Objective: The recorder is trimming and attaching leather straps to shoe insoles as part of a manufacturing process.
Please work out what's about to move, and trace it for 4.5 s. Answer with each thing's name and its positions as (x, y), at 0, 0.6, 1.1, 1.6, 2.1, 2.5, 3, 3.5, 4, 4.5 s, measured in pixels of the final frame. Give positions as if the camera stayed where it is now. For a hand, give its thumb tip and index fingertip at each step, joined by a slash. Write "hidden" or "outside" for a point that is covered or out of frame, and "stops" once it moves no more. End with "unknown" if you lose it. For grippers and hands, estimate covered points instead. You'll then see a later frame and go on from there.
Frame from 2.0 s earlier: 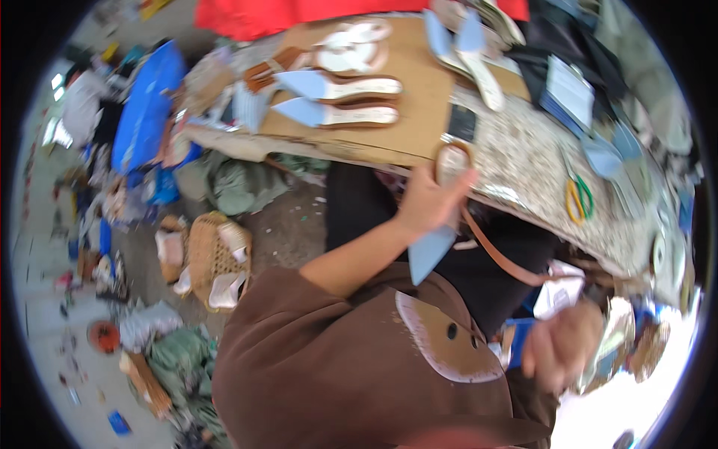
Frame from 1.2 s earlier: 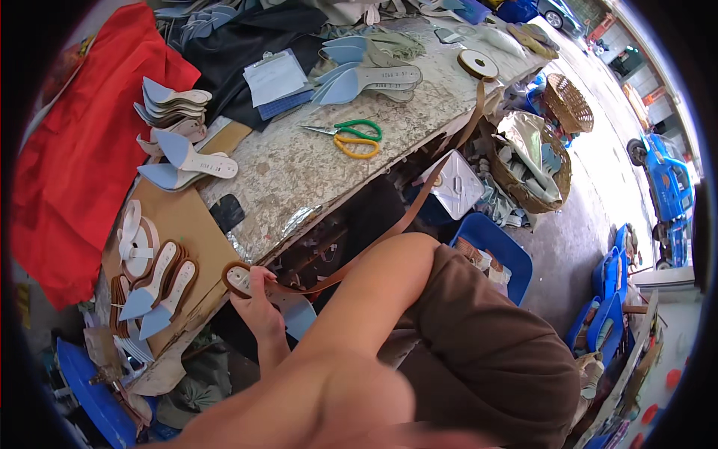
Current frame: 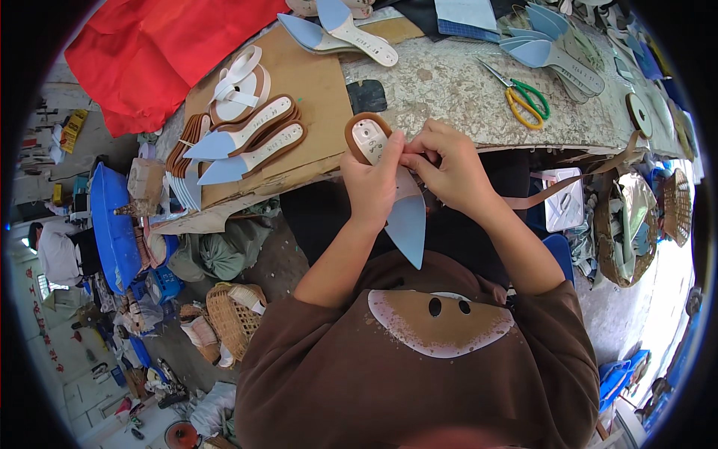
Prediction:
blue-toed white insole: (395, 187) (398, 182) (383, 209) (394, 196) (371, 157) (383, 188) (402, 192) (384, 190) (365, 169) (233, 136)
green and yellow scissors: (517, 94) (517, 94) (517, 94) (517, 94) (507, 100) (443, 229) (456, 217) (488, 94) stops
long brown leather strap: (527, 202) (523, 199) (522, 191) (526, 194) (493, 187) (497, 182) (482, 188) (472, 200) stops
left hand: (395, 134)/(394, 137) (416, 168)/(413, 156) (420, 180)/(412, 167) (405, 192)/(409, 199) (379, 133)/(392, 143) (403, 168)/(396, 156) (407, 185)/(404, 180) (403, 173)/(401, 168) (349, 145)/(374, 159) (294, 116)/(273, 95)
right hand: (406, 164)/(413, 156) (423, 174)/(427, 171) (423, 181)/(422, 174) (437, 189)/(441, 195) (524, 113)/(521, 98) (434, 250)/(441, 209) (446, 229)/(446, 212) (415, 176)/(420, 178) (398, 187)/(411, 198) (402, 101)/(413, 101)

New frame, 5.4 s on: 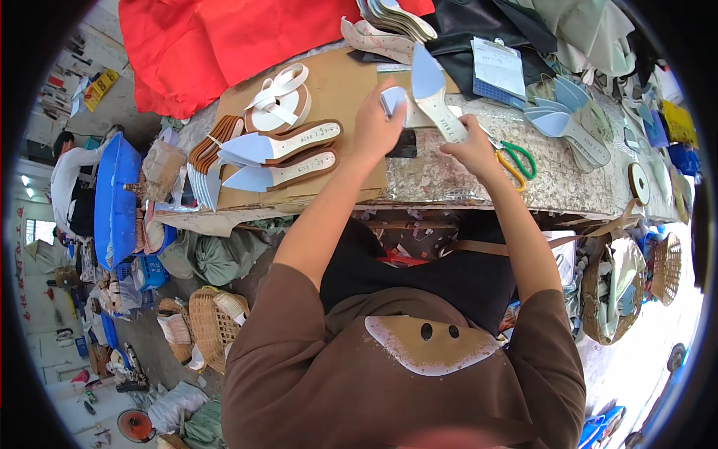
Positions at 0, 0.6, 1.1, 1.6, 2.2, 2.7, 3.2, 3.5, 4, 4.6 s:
blue-toed white insole: (434, 99) (494, 95) (409, 162) (411, 162) (411, 162) (411, 162) (411, 162) (411, 162) (411, 162) (422, 162)
long brown leather strap: (485, 247) (485, 247) (487, 245) (475, 257) (421, 270) (419, 254) (466, 261) (436, 264) (434, 289) (444, 287)
left hand: (414, 111)/(390, 79) (385, 93)/(377, 84) (477, 263)/(478, 242) (443, 279)/(427, 271) (300, 256)/(280, 262) (429, 247)/(422, 245) (426, 267)/(426, 248) (417, 264)/(408, 265) (434, 141)/(429, 135) (401, 156)/(402, 143)
right hand: (446, 145)/(457, 123) (502, 160)/(495, 129) (451, 186)/(452, 154) (495, 258)/(503, 247) (534, 291)/(539, 299) (429, 244)/(433, 233) (476, 252)/(479, 254) (482, 243)/(487, 248) (442, 223)/(441, 227) (463, 181)/(460, 178)

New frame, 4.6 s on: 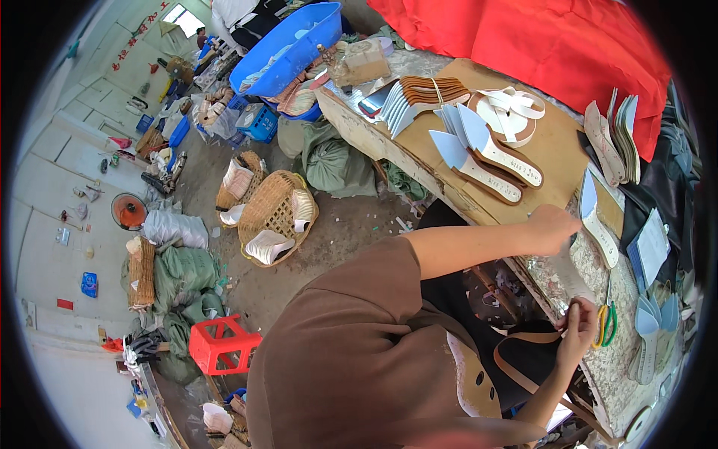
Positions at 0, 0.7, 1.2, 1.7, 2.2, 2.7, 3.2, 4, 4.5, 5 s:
blue-toed white insole: (567, 264) (577, 272) (576, 274) (575, 275) (567, 268) (572, 272) (574, 282) (518, 298) (551, 305) (530, 311)
long brown leather strap: (507, 361) (549, 346) (554, 340) (567, 335) (553, 339) (535, 352) (557, 361) (564, 338) (589, 367) (580, 368)
left hand: (557, 244)/(565, 237) (562, 248)/(577, 236) (567, 254)/(564, 251) (561, 255)/(559, 253) (566, 249)/(564, 248) (575, 260)/(578, 261) (569, 283)/(572, 280) (528, 324)/(526, 304) (567, 280)/(569, 283) (566, 277)/(562, 281)
right hand: (577, 304)/(577, 300) (578, 254)/(576, 245) (581, 253)/(583, 249) (577, 261)/(577, 260) (574, 261)/(578, 265) (584, 267)/(587, 267) (591, 302)/(596, 304) (562, 338)/(560, 349) (565, 300)/(569, 304) (539, 310)/(547, 317)

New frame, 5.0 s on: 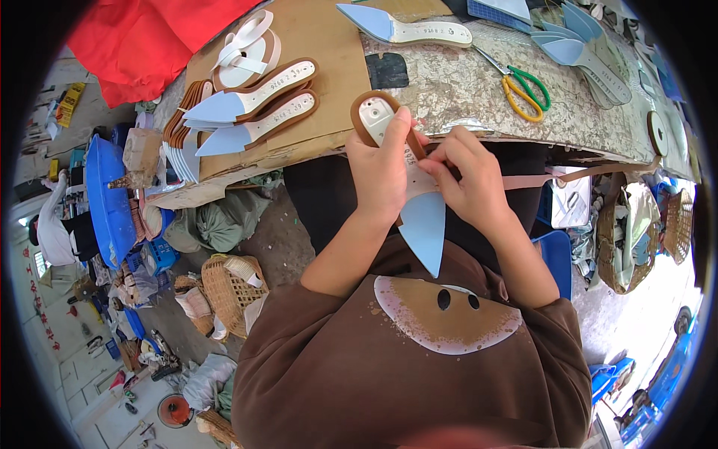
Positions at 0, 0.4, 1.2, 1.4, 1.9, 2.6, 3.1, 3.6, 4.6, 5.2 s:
blue-toed white insole: (408, 182) (417, 169) (381, 162) (386, 165) (371, 135) (416, 207) (399, 158) (275, 136) (247, 93) (247, 93)
blue-toed white insole: hidden hidden hidden hidden hidden hidden hidden hidden (421, 113) (531, 71)
small stack of blue-toed insoles: (403, 29) (403, 29) (403, 29) (403, 29) (403, 29) (403, 29) (403, 29) (403, 29) (407, 86) (391, 87)
green and yellow scissors: (516, 85) (516, 85) (516, 85) (516, 85) (543, 104) (464, 205) (523, 86) stops
long brown leather strap: (525, 181) (543, 181) (538, 184) (455, 167) (490, 153) (518, 155) (527, 161) stops
left hand: (404, 112)/(408, 118) (440, 160)/(441, 141) (432, 165)/(430, 166) (411, 155)/(407, 178) (382, 112)/(395, 121) (442, 186)/(428, 161) (415, 150)/(414, 147) (352, 103)/(332, 111) (414, 107)/(413, 70) (380, 56)/(401, 61)
right hand: (424, 164)/(440, 161) (448, 155)/(449, 148) (447, 166)/(445, 160) (472, 141)/(470, 130) (550, 125)/(556, 110) (464, 218)/(452, 195) (454, 148)/(460, 146) (406, 147)/(419, 147) (434, 144)/(438, 116) (547, 88)/(522, 76)

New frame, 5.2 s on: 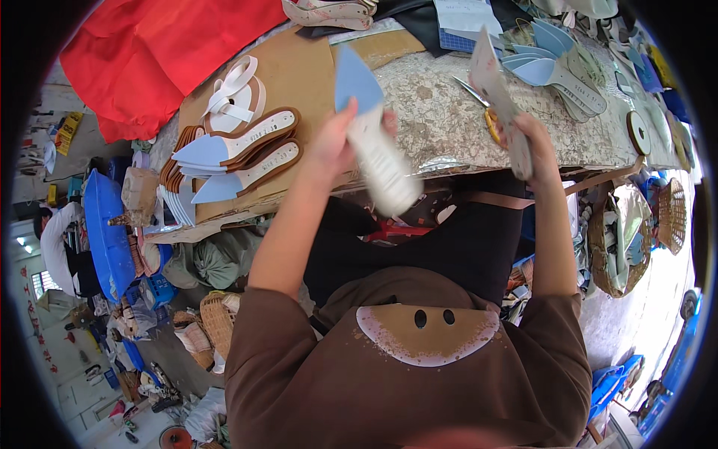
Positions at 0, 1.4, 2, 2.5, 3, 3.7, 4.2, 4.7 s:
blue-toed white insole: (501, 103) (395, 131) (395, 131) (395, 131) (395, 131) (395, 131) (396, 133) (428, 130)
small stack of blue-toed insoles: (370, 132) (410, 84) stops
long brown leather strap: (496, 200) (489, 237) (483, 245) (461, 253) (455, 256) (469, 208) (537, 230) (620, 266)
left hand: (358, 104)/(378, 105) (383, 244)/(377, 244) (355, 265)/(347, 264) (334, 268)/(326, 269) (333, 267)/(328, 272) (411, 244)/(412, 243) (379, 116)/(371, 107) (392, 119)/(380, 115)
right hand: (519, 118)/(495, 108) (549, 229)/(555, 222) (567, 233)/(566, 225) (578, 240)/(583, 229) (585, 241)/(597, 230) (503, 202)/(487, 167) unknown

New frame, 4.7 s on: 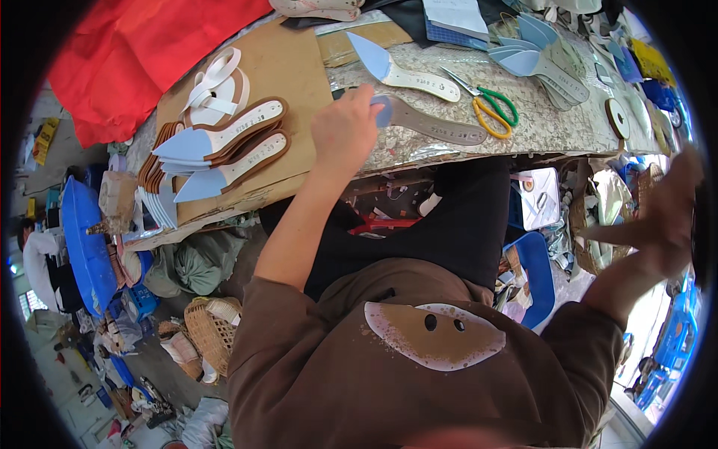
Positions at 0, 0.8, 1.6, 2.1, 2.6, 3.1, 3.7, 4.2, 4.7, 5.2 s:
blue-toed white insole: (415, 118) (407, 123) (409, 125) (406, 127) (386, 124) (395, 130) (388, 162) (373, 186) (382, 195) (378, 191)
long brown leather strap: (617, 233) (448, 163) (451, 164) (452, 175) (453, 185) (479, 191) (461, 160) (425, 153) (496, 209) (506, 205)
left hand: (380, 108)/(367, 104) (372, 112)/(376, 92) (382, 116)/(380, 114) (379, 115)/(377, 113) (391, 111)/(400, 109) (403, 126)/(410, 126) (451, 176)/(429, 163) (385, 173)/(379, 169) (389, 136)/(386, 131) (401, 163)/(392, 153)

